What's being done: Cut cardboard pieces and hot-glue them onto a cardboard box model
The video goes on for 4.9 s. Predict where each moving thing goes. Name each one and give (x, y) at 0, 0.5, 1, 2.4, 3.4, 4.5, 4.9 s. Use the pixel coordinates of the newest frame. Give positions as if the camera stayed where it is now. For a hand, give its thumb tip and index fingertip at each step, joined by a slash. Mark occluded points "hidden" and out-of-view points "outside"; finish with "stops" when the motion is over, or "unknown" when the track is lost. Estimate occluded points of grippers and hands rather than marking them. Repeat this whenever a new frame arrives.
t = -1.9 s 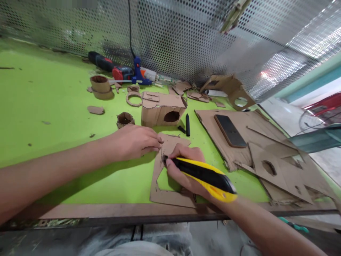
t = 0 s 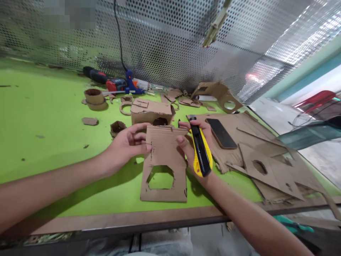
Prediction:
cardboard piece with polygonal hole: (165, 163) (161, 161) (162, 165) (157, 176) (145, 180) (145, 175) (146, 176)
left hand: (153, 149)/(150, 125) (155, 146)/(156, 132) (159, 148)/(164, 141) (166, 158)/(166, 146) (166, 168)/(166, 156) (161, 162)/(166, 147) (162, 163)/(167, 148)
right hand: (177, 136)/(187, 126) (172, 139)/(178, 131) (172, 141)/(181, 132) (169, 148)/(179, 139) (171, 162)/(175, 147) (169, 160)/(176, 145) (171, 163)/(176, 144)

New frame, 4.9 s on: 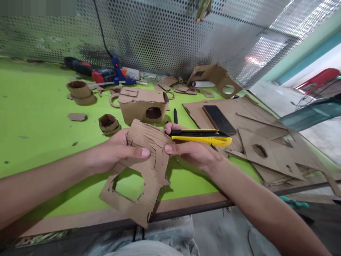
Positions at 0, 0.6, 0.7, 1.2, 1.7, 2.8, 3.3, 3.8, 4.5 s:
yellow and black utility knife: (199, 137) (202, 143) (203, 144) (197, 152) (195, 145) (194, 135) (191, 143) (193, 141) (198, 141)
cardboard piece with polygonal hole: (139, 169) (139, 176) (139, 175) (140, 175) (139, 164) (144, 150) (143, 148) (146, 142) (146, 146)
left hand: (155, 154)/(161, 138) (151, 162)/(166, 145) (151, 162)/(166, 147) (152, 161)/(161, 148) (154, 149)/(155, 139) (156, 148)/(154, 130) (155, 143)/(152, 127) (152, 138)/(151, 132) (157, 143)/(157, 133)
right hand: (164, 153)/(170, 133) (165, 163)/(169, 140) (164, 162)/(169, 140) (162, 156)/(169, 141) (159, 144)/(171, 133) (162, 142)/(171, 127) (159, 140)/(170, 131) (160, 142)/(169, 131) (157, 155)/(165, 135)

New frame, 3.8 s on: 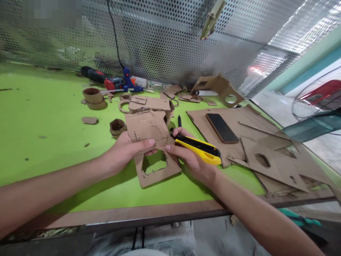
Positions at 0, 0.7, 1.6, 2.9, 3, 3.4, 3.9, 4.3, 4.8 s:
yellow and black utility knife: (197, 148) (202, 148) (191, 141) (192, 152) (194, 150) (185, 158) (184, 159) (190, 154) (188, 153)
cardboard piece with polygonal hole: (152, 147) (153, 151) (155, 153) (154, 137) (154, 138) (159, 149) (159, 149) (160, 147) (157, 153)
left hand: (159, 143)/(157, 138) (164, 149)/(163, 139) (164, 151)/(163, 140) (159, 148)/(158, 133) (160, 151)/(159, 134) (165, 158)/(161, 139) (164, 161)/(164, 138) (165, 156)/(161, 131) (162, 165)/(169, 143)
right hand: (166, 147)/(174, 137) (164, 160)/(171, 141) (168, 164)/(168, 143) (166, 144)/(183, 135) (166, 145)/(183, 135) (162, 148)/(181, 138) (162, 148)/(181, 138) (164, 146)/(184, 138) (162, 156)/(178, 142)

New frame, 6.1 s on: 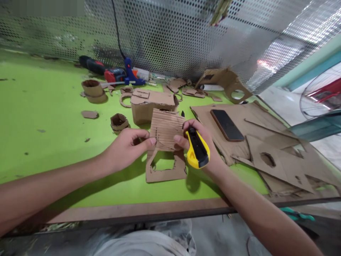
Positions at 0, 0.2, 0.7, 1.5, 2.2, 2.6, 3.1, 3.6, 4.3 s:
yellow and black utility knife: (197, 146) (236, 154) (195, 133) (184, 136) (180, 141) (195, 140) (181, 140) (198, 139) (196, 141)
cardboard piece with polygonal hole: (167, 146) (165, 154) (164, 156) (161, 157) (161, 158) (163, 158) (162, 158) (162, 159) (159, 159)
left hand: (161, 141)/(153, 151) (156, 146)/(141, 157) (150, 144)/(152, 144) (144, 153)/(158, 144) (146, 153)/(158, 144) (145, 153)/(158, 144) (153, 162)/(162, 141) (150, 162)/(163, 139) (148, 161)/(162, 139)
right hand: (171, 137)/(187, 132) (195, 123)/(191, 123) (169, 131)/(171, 140) (153, 138)/(168, 144) (149, 142)/(164, 150) (163, 141)/(177, 150) (151, 146)/(163, 148) (165, 139)/(176, 148) (167, 142)/(180, 149)

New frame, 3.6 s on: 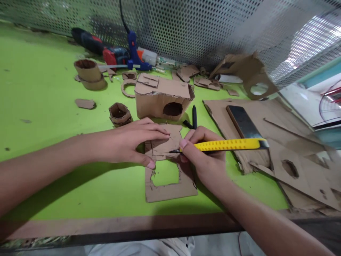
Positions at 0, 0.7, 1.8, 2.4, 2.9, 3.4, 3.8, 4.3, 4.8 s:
yellow and black utility knife: (221, 145) (215, 147) (226, 139) (198, 153) (225, 147) (217, 149) (214, 150) (213, 147) (221, 152)
cardboard piece with polygonal hole: (168, 161) (166, 162) (158, 164) (163, 163) (173, 137) (168, 136) (169, 140) (169, 147) (172, 157)
left hand: (155, 164)/(170, 137) (152, 163)/(169, 137) (162, 159)/(164, 136) (160, 128)/(157, 108) (174, 142)/(167, 142) (174, 144)/(164, 139) (157, 122)/(159, 120) (159, 119)/(158, 128) (159, 120)/(157, 126)
right hand: (175, 140)/(189, 153) (177, 143)/(194, 154) (191, 126)/(192, 122) (167, 150)/(178, 130) (193, 128)/(193, 122) (180, 137)/(188, 121) (181, 137)/(188, 122) (182, 137)/(183, 120) (184, 144)/(177, 126)

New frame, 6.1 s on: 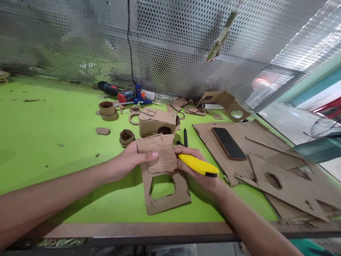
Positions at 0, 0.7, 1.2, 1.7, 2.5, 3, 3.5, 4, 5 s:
yellow and black utility knife: (198, 165) (195, 167) (216, 169) (210, 159) (198, 163) (199, 164) (197, 163) (210, 162) (197, 158)
cardboard piece with polygonal hole: (163, 173) (162, 179) (168, 170) (163, 183) (153, 205) (152, 204) (152, 205) (153, 206) (157, 171)
left hand: (163, 155)/(164, 145) (165, 163)/(170, 150) (158, 156)/(164, 151) unknown
right hand: (174, 161)/(173, 155) (164, 166)/(173, 163) (195, 149)/(184, 144) (184, 153)/(181, 153) (171, 161)/(171, 165) (172, 161)/(170, 166) (172, 162)/(171, 169) (182, 157)/(181, 162) (175, 152)/(171, 149)

